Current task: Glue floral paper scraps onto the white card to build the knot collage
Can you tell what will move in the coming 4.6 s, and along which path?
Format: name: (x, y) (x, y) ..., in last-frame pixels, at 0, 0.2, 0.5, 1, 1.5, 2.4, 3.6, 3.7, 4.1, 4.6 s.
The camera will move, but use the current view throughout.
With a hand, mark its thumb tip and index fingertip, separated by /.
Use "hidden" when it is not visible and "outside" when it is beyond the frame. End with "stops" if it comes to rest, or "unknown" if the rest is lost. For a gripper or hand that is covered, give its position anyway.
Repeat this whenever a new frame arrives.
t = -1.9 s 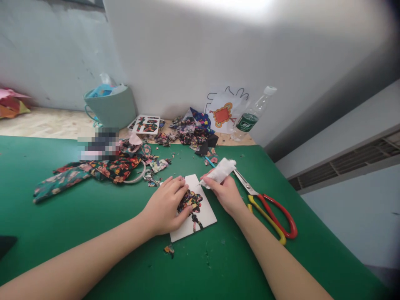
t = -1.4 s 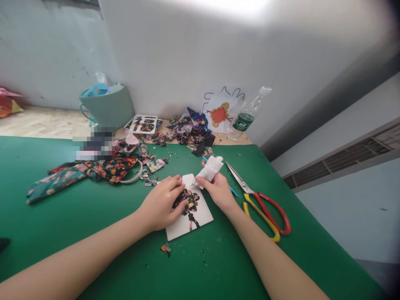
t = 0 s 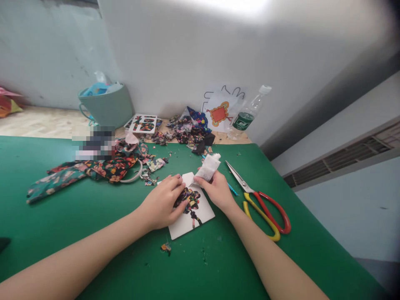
white card with floral collage: (186, 206) (185, 206) (186, 206) (185, 206) (185, 206) (185, 206) (183, 205) (183, 204) (179, 198) (175, 195)
tissue-wrapped glue tube: (208, 168) (207, 168) (207, 167) (207, 166) (208, 165) (210, 165) (215, 166) (215, 166) (211, 168) (207, 167)
left hand: (187, 202)/(189, 186) (187, 203)/(189, 186) (187, 204)/(189, 187) (186, 204)/(190, 187) (186, 205)/(188, 187) (186, 205)/(188, 187) (187, 206)/(188, 187) (186, 204)/(187, 186) (188, 209)/(186, 184) (188, 212)/(190, 184)
right hand: (196, 177)/(198, 171) (196, 176)/(198, 170) (197, 176)/(198, 168) (197, 175)/(198, 165) (198, 174)/(199, 165) (199, 172)/(200, 163) (203, 171)/(206, 160) (204, 171)/(206, 161) (200, 176)/(201, 166) (197, 180)/(198, 169)

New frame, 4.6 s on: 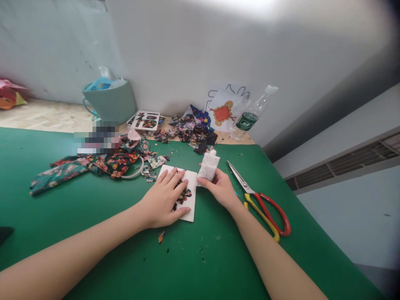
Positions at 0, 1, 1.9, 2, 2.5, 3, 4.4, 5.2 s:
white card with floral collage: (176, 193) hidden (176, 193) hidden hidden hidden (174, 186) (173, 185)
tissue-wrapped glue tube: (208, 167) (209, 169) (210, 168) (210, 168) (211, 167) (212, 167) (222, 175) (217, 179)
right hand: (198, 179)/(199, 168) (198, 180)/(199, 171) (200, 179)/(201, 171) (200, 179)/(201, 171) (201, 178)/(202, 168) (202, 176)/(202, 166) (206, 176)/(211, 174) (199, 183)/(205, 184)

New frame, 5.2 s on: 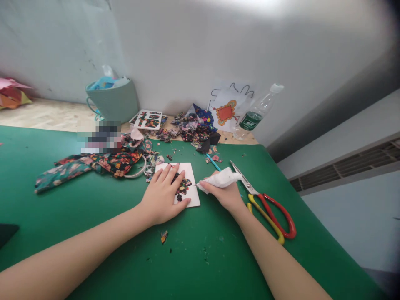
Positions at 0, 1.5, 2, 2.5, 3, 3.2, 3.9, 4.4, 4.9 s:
tissue-wrapped glue tube: (220, 179) (224, 183) (230, 180) (220, 185) (219, 185) (219, 186) (221, 187) (223, 188) (226, 188)
right hand: (202, 183)/(208, 184) (204, 184)/(212, 187) (209, 180)/(212, 181) (201, 185)/(204, 185) (200, 185)/(202, 185) (200, 186)/(202, 187) (201, 187)/(207, 190) (204, 188)/(211, 191) (207, 189)/(214, 192)

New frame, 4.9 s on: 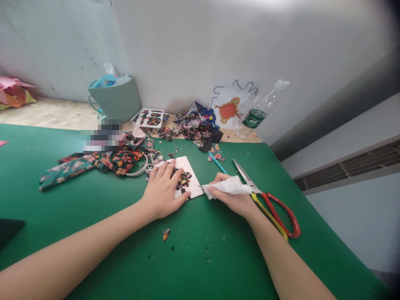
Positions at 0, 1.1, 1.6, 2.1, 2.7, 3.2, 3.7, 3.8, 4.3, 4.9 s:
right hand: (209, 188)/(216, 191) (206, 185)/(210, 184) (204, 186)/(207, 185) (205, 187)/(209, 189) (207, 185)/(211, 187) (208, 185)/(213, 187) (210, 184)/(216, 187) (210, 185)/(217, 188) (212, 185)/(220, 189) (216, 185)/(222, 187)

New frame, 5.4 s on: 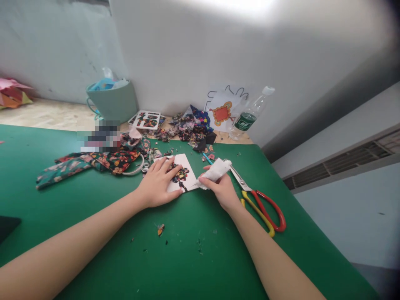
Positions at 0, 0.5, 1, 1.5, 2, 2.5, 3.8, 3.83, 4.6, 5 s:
tissue-wrapped glue tube: (215, 172) (211, 174) (210, 173) (211, 173) (211, 172) (212, 172) (215, 172) (215, 172) (219, 170) (229, 173)
right hand: (200, 178)/(203, 171) (196, 179)/(198, 177) (196, 180)/(197, 177) (197, 180)/(198, 177) (198, 179)/(199, 177) (198, 179)/(200, 177) (201, 178)/(202, 177) (201, 178)/(202, 177) (205, 174)/(208, 172) (210, 171)/(217, 170)

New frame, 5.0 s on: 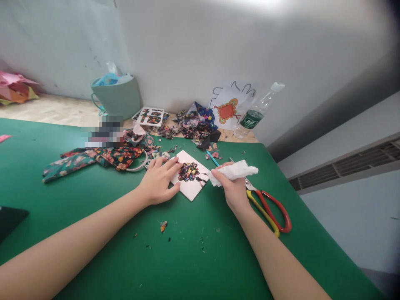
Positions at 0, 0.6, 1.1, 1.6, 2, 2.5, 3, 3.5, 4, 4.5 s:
tissue-wrapped glue tube: (234, 172) (232, 171) (229, 172) (228, 173) (224, 174) (222, 176) (220, 178) stops
left hand: (179, 183)/(183, 164) (179, 183)/(179, 158) (179, 183)/(181, 163) (180, 183)/(181, 163) (180, 183)/(183, 164) (183, 184)/(183, 162) (182, 185)/(183, 165) (180, 188)/(188, 169) (182, 191)/(191, 172) (182, 191)/(190, 172)
right hand: (215, 169)/(221, 168) (212, 171)/(215, 168) (210, 172)/(212, 170) (210, 172)/(211, 171) (207, 174)/(208, 173) (203, 178)/(208, 175) (202, 179)/(206, 178) (201, 179)/(205, 179) stops

